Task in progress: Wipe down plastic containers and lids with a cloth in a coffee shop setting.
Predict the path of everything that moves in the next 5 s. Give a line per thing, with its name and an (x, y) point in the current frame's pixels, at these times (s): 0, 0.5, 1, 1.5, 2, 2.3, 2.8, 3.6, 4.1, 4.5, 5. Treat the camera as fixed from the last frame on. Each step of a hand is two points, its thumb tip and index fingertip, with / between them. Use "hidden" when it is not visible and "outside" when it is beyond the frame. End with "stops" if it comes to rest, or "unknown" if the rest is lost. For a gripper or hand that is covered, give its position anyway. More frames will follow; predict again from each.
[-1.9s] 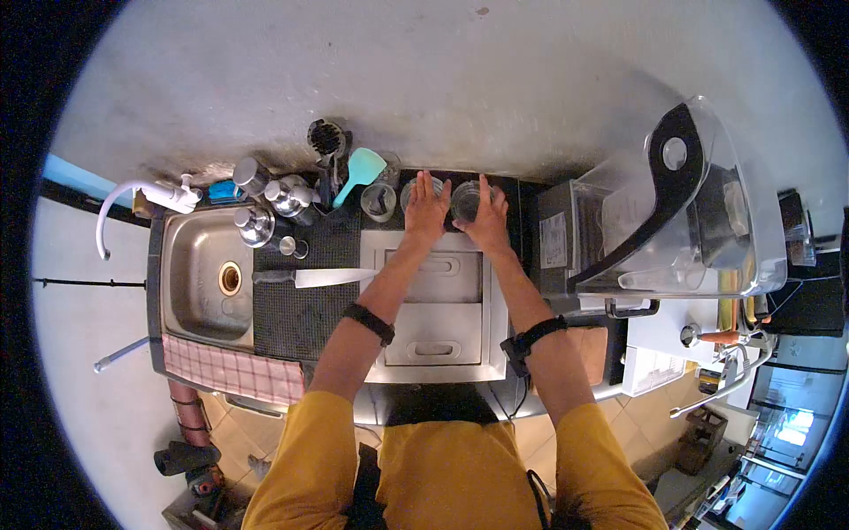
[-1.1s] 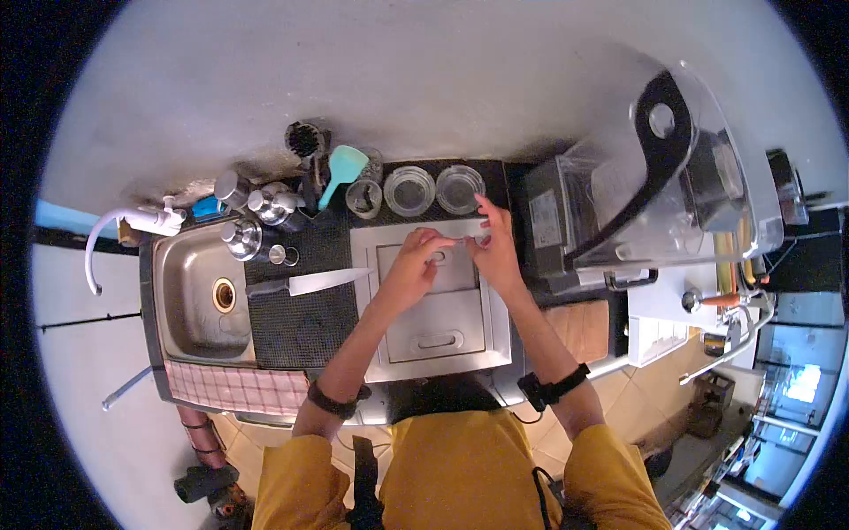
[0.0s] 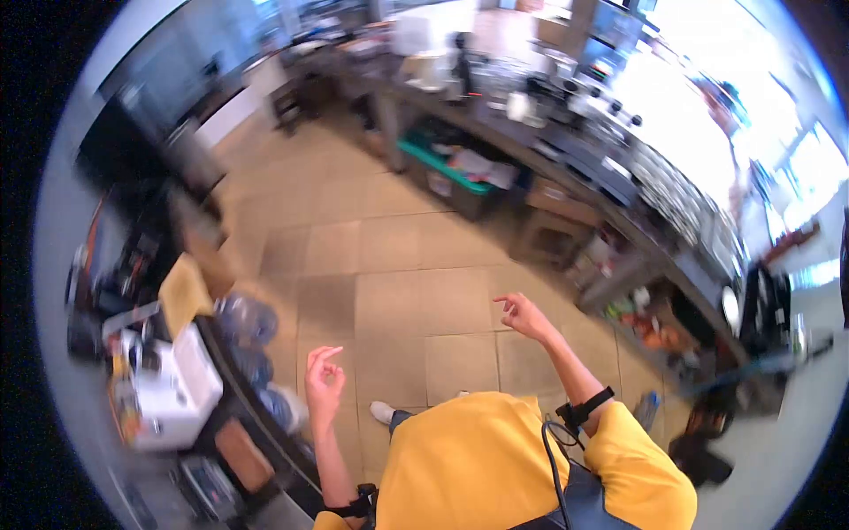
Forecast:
clear glass ashtray: hidden (640, 174) (640, 174) (640, 174) (640, 174) (640, 174) (643, 174) (626, 133) (625, 155) (610, 198) (525, 398)
clear glass ashtray: hidden (658, 189) (658, 189) (658, 189) (658, 189) (658, 188) (658, 191) (681, 166) (662, 169) (639, 186) (539, 299)
left hand: (342, 373)/(341, 352) (514, 265)/(523, 254) (604, 179)/(612, 174) (647, 167)/(644, 158) (648, 178)/(638, 160) (647, 181)/(642, 159) (648, 177)/(645, 157) (637, 125)/(625, 121) (644, 146)/(617, 138) (639, 192)/(596, 177) (565, 394)/(501, 399)
right hand: (505, 322)/(497, 301) (606, 352)/(610, 331) (675, 275)/(679, 268) (706, 210)/(709, 205) (662, 182)/(674, 182) (654, 185)/(669, 182) (653, 188)/(669, 183) (678, 153)/(687, 159) (674, 167)/(664, 153) (658, 192)/(637, 166) (568, 308)/(523, 279)

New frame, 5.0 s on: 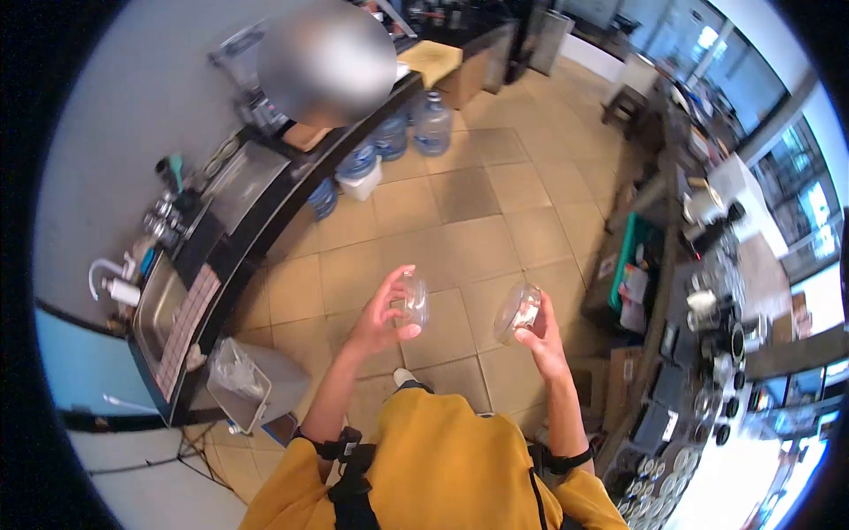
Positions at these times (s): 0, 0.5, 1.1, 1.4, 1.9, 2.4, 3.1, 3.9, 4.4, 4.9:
clear glass ashtray: (413, 302) (255, 246) (222, 170) (214, 160) (212, 157) (212, 160) (210, 161) (211, 164) (210, 163) (200, 153)
clear glass ashtray: (517, 314) (333, 207) (250, 134) (234, 133) (226, 141) (224, 143) (222, 144) (222, 145) (222, 144) (215, 136)
left hand: (418, 331)/(409, 267) (267, 257)/(241, 228) (233, 176)/(213, 161) (223, 165)/(205, 153) (220, 163)/(207, 151) (218, 165)/(209, 154) (216, 168)/(208, 155) (216, 170)/(213, 152) (215, 167)/(213, 154) (217, 145)/(218, 147)
right hand: (513, 334)/(533, 288) (325, 224)/(337, 184) (248, 148)/(252, 119) (234, 146)/(234, 120) (228, 153)/(225, 129) (226, 154)/(223, 130) (224, 155)/(220, 133) (225, 157)/(220, 134) (226, 156)/(221, 133) (227, 141)/(223, 136)

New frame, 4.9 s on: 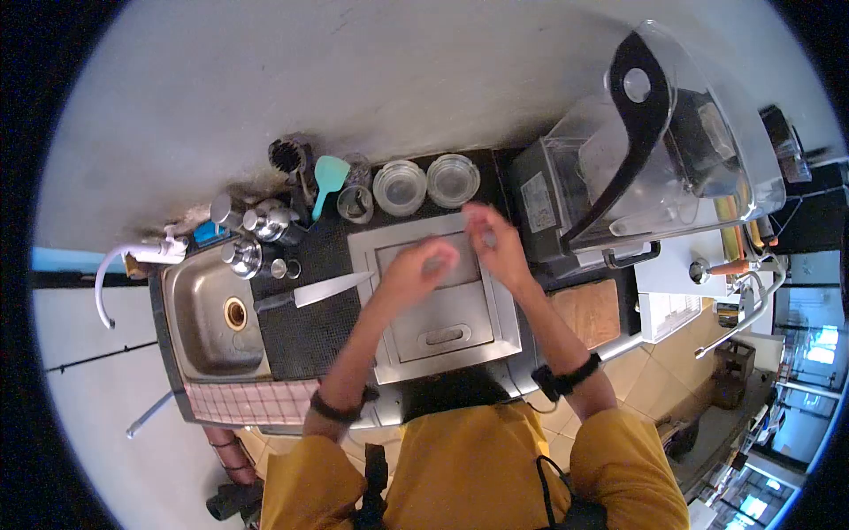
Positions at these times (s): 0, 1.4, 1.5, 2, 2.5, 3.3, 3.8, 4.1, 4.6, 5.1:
left hand: (453, 265)/(452, 259) outside outside outside outside outside outside outside outside outside
right hand: (471, 234)/(470, 209) outside outside outside outside outside outside outside outside outside

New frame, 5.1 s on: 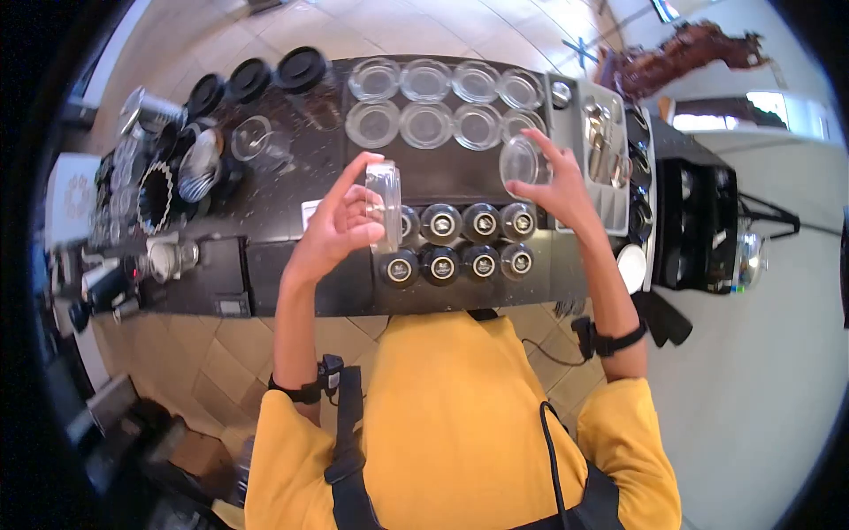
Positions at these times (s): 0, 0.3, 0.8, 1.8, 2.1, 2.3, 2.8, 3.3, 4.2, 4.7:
clear glass ashtray: (383, 207) (348, 304) (378, 464) outside outside outside outside outside outside outside
clear glass ashtray: (521, 167) (469, 230) (394, 424) outside outside outside outside outside outside outside
left hand: (386, 231)/(374, 157) (341, 346)/(325, 250) (397, 490)/(343, 455) outside outside outside outside outside outside outside
right hand: (514, 193)/(527, 134) (466, 280)/(469, 181) (424, 461)/(369, 429) outside outside outside outside outside outside outside

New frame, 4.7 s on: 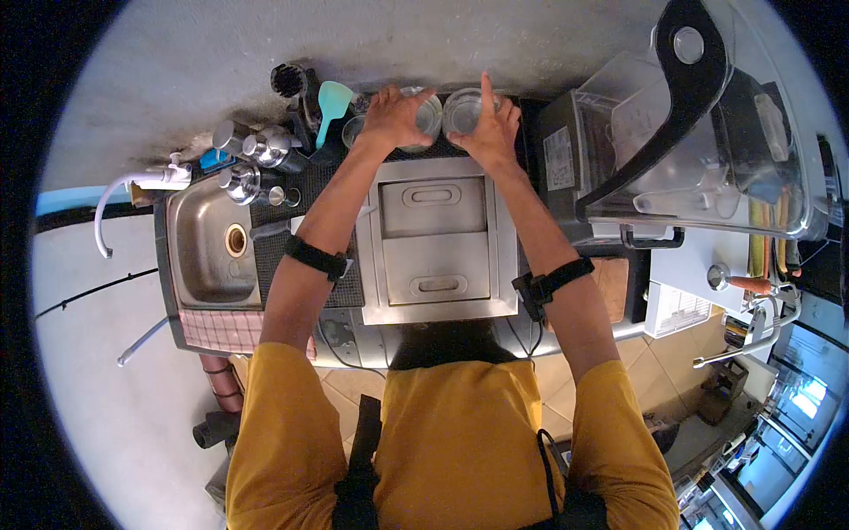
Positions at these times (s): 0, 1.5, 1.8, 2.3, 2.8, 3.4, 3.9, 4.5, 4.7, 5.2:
left hand: (423, 145)/(430, 89) (427, 148)/(431, 88) (433, 189)/(430, 145) (481, 325)/(488, 316) (564, 502)/(568, 495) outside outside outside outside outside
right hand: (451, 139)/(488, 74) (453, 142)/(486, 79) (468, 169)/(474, 122) (558, 359)/(556, 341) (537, 527)/(544, 520) (421, 523)/(423, 520) outside outside outside outside

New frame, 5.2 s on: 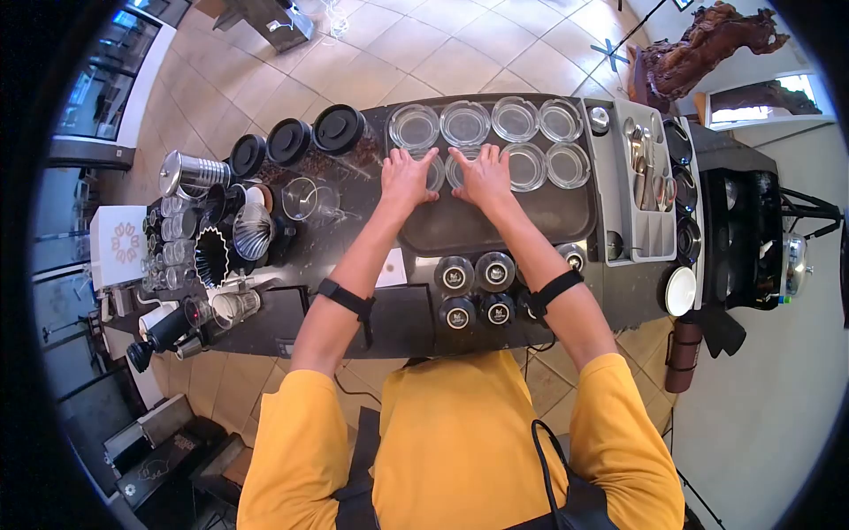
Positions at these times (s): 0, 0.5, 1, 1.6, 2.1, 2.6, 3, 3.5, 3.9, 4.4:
clear glass ashtray: (422, 171) (420, 177) (380, 266) (297, 381) (295, 506) outside outside outside outside outside
clear glass ashtray: (468, 168) (467, 172) (468, 171) (393, 271) (280, 479) outside outside outside outside outside
left hand: (431, 200)/(435, 149) (431, 206)/(429, 150) (395, 288)/(372, 231) (301, 407)/(274, 348) (302, 520)/(275, 492) outside outside outside outside outside
right hand: (458, 193)/(453, 147) (456, 193)/(450, 149) (457, 194)/(451, 149) (381, 308)/(386, 229) (288, 494)/(255, 465) outside outside outside outside outside

